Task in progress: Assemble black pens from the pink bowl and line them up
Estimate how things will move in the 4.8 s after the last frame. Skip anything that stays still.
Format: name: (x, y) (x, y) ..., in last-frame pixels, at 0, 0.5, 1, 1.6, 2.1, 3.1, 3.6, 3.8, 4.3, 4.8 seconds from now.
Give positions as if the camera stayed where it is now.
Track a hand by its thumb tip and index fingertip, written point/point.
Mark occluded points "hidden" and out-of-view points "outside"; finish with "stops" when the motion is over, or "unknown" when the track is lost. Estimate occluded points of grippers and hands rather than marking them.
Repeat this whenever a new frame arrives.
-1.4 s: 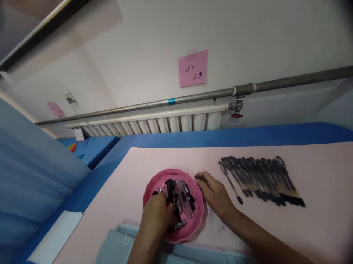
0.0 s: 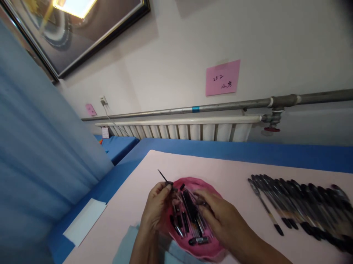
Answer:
clear pen barrel: (200, 208) (192, 204) (192, 204) (192, 206) (194, 205) (217, 177) (218, 176) (218, 176) (218, 186) (234, 189)
small black pen end cap: hidden hidden hidden hidden hidden hidden hidden hidden (193, 191) (205, 199)
left hand: (174, 184)/(172, 187) (169, 181)/(166, 182) (169, 181)/(167, 183) (169, 181)/(167, 184) (172, 180)/(170, 184) (180, 189)/(182, 188) (209, 206)/(218, 207) (211, 204)/(218, 207) (198, 193)/(194, 190) (204, 198)/(201, 195)
right hand: (202, 206)/(189, 194) (198, 211)/(186, 201) (198, 212)/(186, 202) (196, 213)/(184, 201) (200, 211)/(187, 201) (212, 186)/(213, 179) (216, 184)/(215, 178) (216, 184)/(216, 178) (216, 186)/(216, 183) (230, 190)/(231, 184)

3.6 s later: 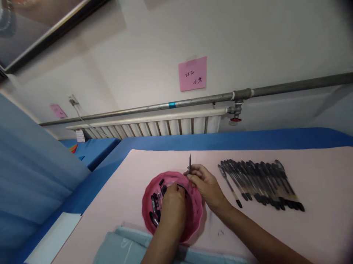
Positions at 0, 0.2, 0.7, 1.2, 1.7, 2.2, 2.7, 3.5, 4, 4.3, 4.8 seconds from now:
clear pen barrel: (190, 166) (190, 166) (187, 176) (196, 176) (278, 251) outside outside outside outside outside outside
small black pen end cap: hidden hidden (167, 184) (177, 190) (227, 254) outside outside outside outside outside outside
left hand: (184, 195)/(191, 195) (185, 193)/(191, 194) (171, 186)/(168, 183) (175, 189)/(173, 187) (225, 254)/(213, 244) outside outside outside outside outside outside
right hand: (189, 174)/(188, 169) (188, 174)/(189, 169) (185, 176)/(186, 173) (192, 178)/(195, 172) (274, 258)/(266, 238) outside outside outside outside outside outside

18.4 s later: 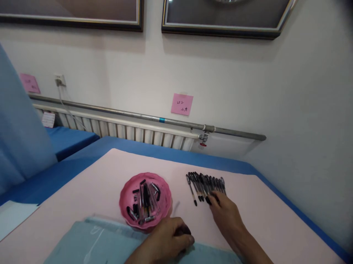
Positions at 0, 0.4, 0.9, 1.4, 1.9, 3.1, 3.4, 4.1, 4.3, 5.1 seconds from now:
clear pen barrel: hidden hidden hidden (178, 210) (197, 213) (191, 219) (181, 228) (179, 236) (180, 234) (185, 228)
thin black ink refill: hidden hidden hidden hidden hidden (147, 181) (163, 191) (164, 193) (175, 204) hidden
left hand: (192, 239)/(194, 240) (152, 188)/(154, 191) (142, 202)/(140, 203) (173, 207)/(174, 212) (179, 210)/(181, 214) (146, 189)/(146, 192) (167, 191)/(164, 195) (167, 192)/(164, 193) (176, 205)/(175, 207) (138, 194)/(143, 196)
right hand: (212, 194)/(209, 193) (185, 235)/(180, 235) (184, 230)/(181, 234) (184, 222)/(181, 215) (188, 214)/(182, 210) (185, 218)/(178, 219) (177, 229)/(174, 237) (173, 236)/(175, 248) (174, 232)/(175, 240) (178, 226)/(176, 226)

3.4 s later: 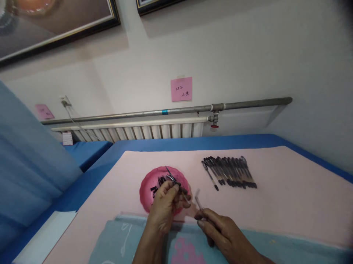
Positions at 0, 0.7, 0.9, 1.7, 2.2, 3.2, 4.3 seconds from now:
clear pen barrel: (204, 217) (203, 225) (203, 223) (208, 217) (203, 216) (198, 223) (203, 224)
thin black ink refill: (177, 184) (178, 186) (191, 195) hidden hidden hidden hidden
black pen grip tip: hidden hidden hidden hidden (160, 181) (179, 189) (193, 202)
left hand: (181, 184)/(179, 188) (180, 184)/(179, 185) (193, 195)/(193, 198) (156, 190)/(160, 191) (167, 183)/(166, 180) (181, 189)/(178, 186) (197, 205)/(196, 205)
right hand: (199, 219)/(198, 226) (196, 225)/(201, 236) (197, 222)/(199, 229) (200, 215)/(198, 216) (199, 221)/(197, 221) (195, 229)/(198, 237) (198, 222)/(198, 229)

